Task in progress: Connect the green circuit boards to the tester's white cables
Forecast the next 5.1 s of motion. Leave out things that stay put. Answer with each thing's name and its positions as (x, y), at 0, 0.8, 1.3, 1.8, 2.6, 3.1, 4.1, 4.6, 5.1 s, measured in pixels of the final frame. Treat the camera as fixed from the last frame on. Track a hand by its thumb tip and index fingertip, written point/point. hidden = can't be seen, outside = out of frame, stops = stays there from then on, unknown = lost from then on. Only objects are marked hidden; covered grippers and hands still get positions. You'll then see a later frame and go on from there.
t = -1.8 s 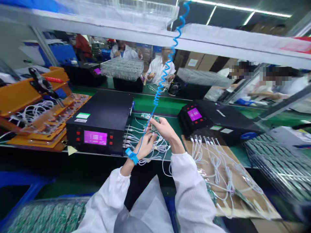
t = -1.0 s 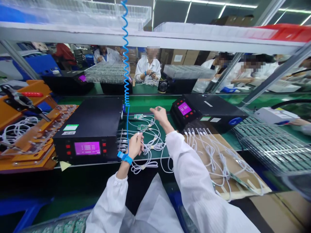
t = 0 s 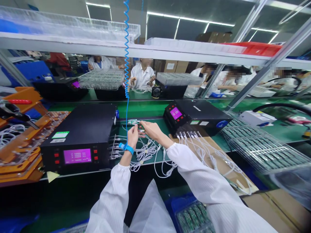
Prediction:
green circuit board: (140, 127) (145, 117) (140, 117) (138, 117) hidden hidden (138, 118) (142, 113) (144, 114)
white tester cable: (136, 127) (144, 123) hidden hidden hidden hidden hidden hidden hidden
left hand: (137, 122)/(140, 128) (145, 123)/(147, 126) (142, 128)/(142, 126) (141, 125)/(140, 124) (137, 127)/(138, 129) (130, 130)/(131, 128) (133, 118)/(136, 125) (143, 119)/(143, 121) (131, 128)/(131, 128)
right hand: (143, 129)/(140, 126) (145, 113)/(146, 118) (140, 115)/(140, 118) (138, 114)/(140, 118) unknown

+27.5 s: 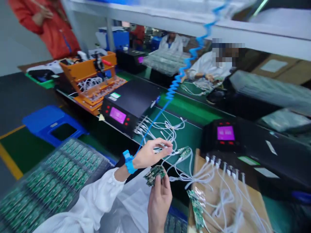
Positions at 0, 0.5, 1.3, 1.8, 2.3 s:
bunch of green circuit boards: (155, 175) (190, 136) (177, 98) (177, 98) (179, 98)
white tester cable: hidden hidden (181, 115) (176, 110) (178, 109)
left hand: (173, 150)/(173, 149) (203, 140)/(198, 137) (183, 99)/(183, 97) (184, 99)/(183, 98) (186, 99)/(186, 99)
right hand: (157, 175)/(159, 167) (188, 138)/(185, 131) (182, 117)/(181, 117) (176, 112)/(174, 111) (177, 111)/(173, 113)

